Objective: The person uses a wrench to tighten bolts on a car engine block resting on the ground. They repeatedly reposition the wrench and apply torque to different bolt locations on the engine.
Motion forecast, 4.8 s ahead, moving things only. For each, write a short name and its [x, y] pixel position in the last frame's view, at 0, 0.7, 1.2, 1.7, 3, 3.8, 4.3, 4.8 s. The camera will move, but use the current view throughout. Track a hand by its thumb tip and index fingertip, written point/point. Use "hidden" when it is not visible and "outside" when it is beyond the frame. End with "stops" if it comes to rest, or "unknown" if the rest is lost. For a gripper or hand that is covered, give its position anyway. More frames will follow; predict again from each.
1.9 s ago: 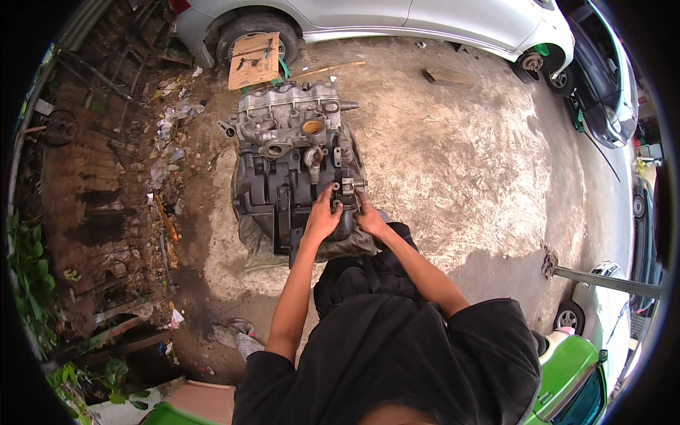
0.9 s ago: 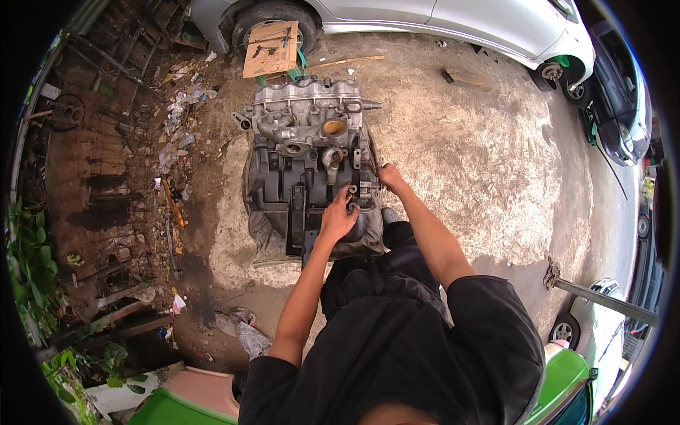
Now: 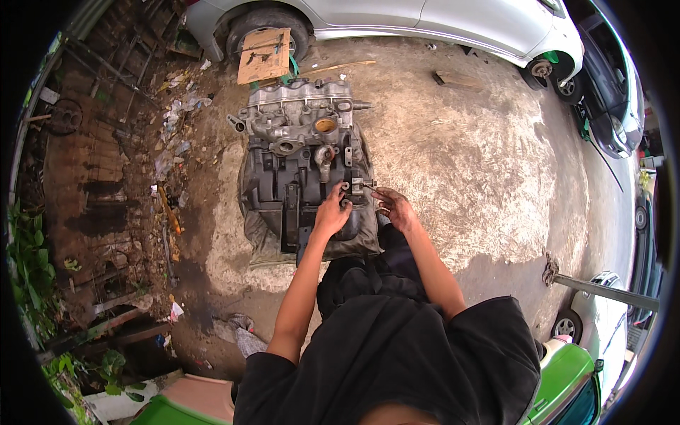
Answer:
metal combination wrench: [377, 192] [372, 200] [367, 200] [366, 202] [384, 188] [366, 201] [365, 202] [367, 183]
right hand: [386, 191]/[378, 189] [373, 206]/[371, 191] [368, 206]/[365, 193] [362, 213]/[364, 194] [388, 195]/[387, 184] [368, 210]/[366, 196] [364, 217]/[365, 198] [364, 186]/[368, 185]

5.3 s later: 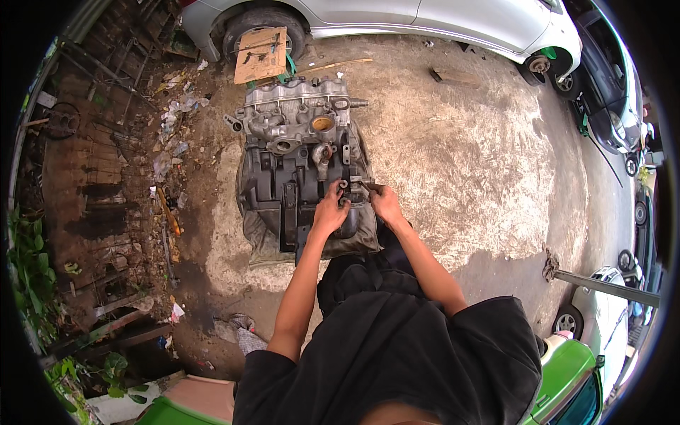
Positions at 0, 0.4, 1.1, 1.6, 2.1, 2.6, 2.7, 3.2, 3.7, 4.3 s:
metal combination wrench: [371, 188] [372, 175] [370, 165] [370, 173] [368, 178] [379, 169] [385, 169] [381, 192] [368, 205] [370, 199]
right hand: [370, 191]/[369, 188] [371, 171]/[371, 172] [362, 153]/[368, 164] [362, 164]/[365, 174] [362, 171]/[365, 180] [376, 166]/[379, 170] [382, 164]/[383, 170] [384, 191]/[380, 189] [372, 208]/[372, 205] [368, 197]/[366, 191]

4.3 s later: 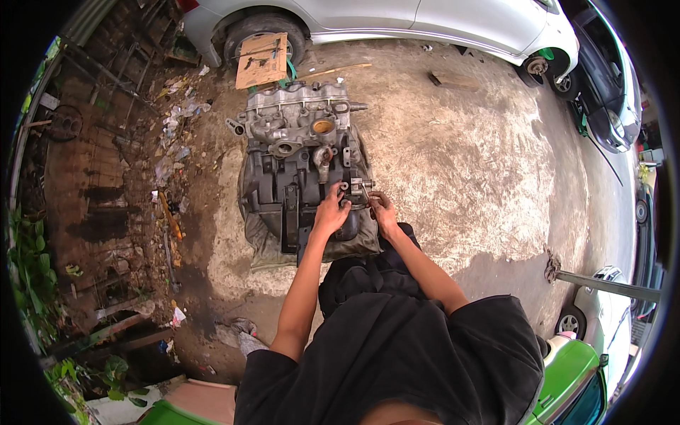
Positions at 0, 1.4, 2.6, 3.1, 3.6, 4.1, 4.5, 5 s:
metal combination wrench: [371, 202] [365, 200] [373, 186] [369, 200] stops

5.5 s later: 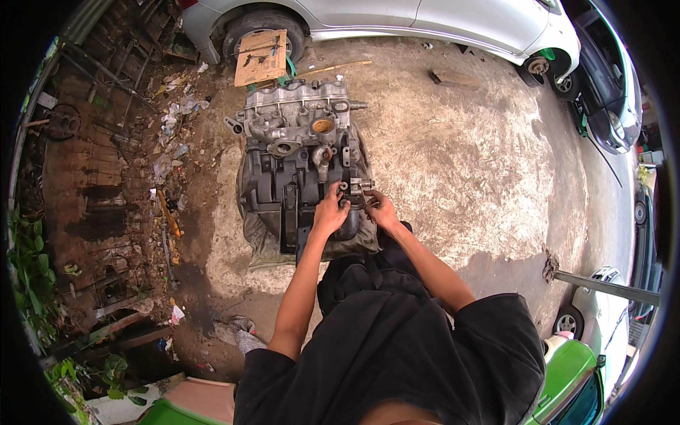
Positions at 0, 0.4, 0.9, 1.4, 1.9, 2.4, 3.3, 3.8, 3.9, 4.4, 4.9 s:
metal combination wrench: [365, 203] [367, 175] [375, 173] [386, 159] [377, 197] [371, 199] [369, 201] [368, 191] [369, 187] [373, 185] [378, 197]
right hand: [367, 206]/[363, 193] [365, 175]/[362, 172] [375, 164]/[376, 163] [396, 167]/[394, 161] [376, 195]/[371, 197] [373, 199]/[371, 200] [368, 201]/[368, 201] [364, 187]/[364, 191] [367, 181]/[366, 185] [377, 178]/[375, 182] [383, 197]/[378, 194]

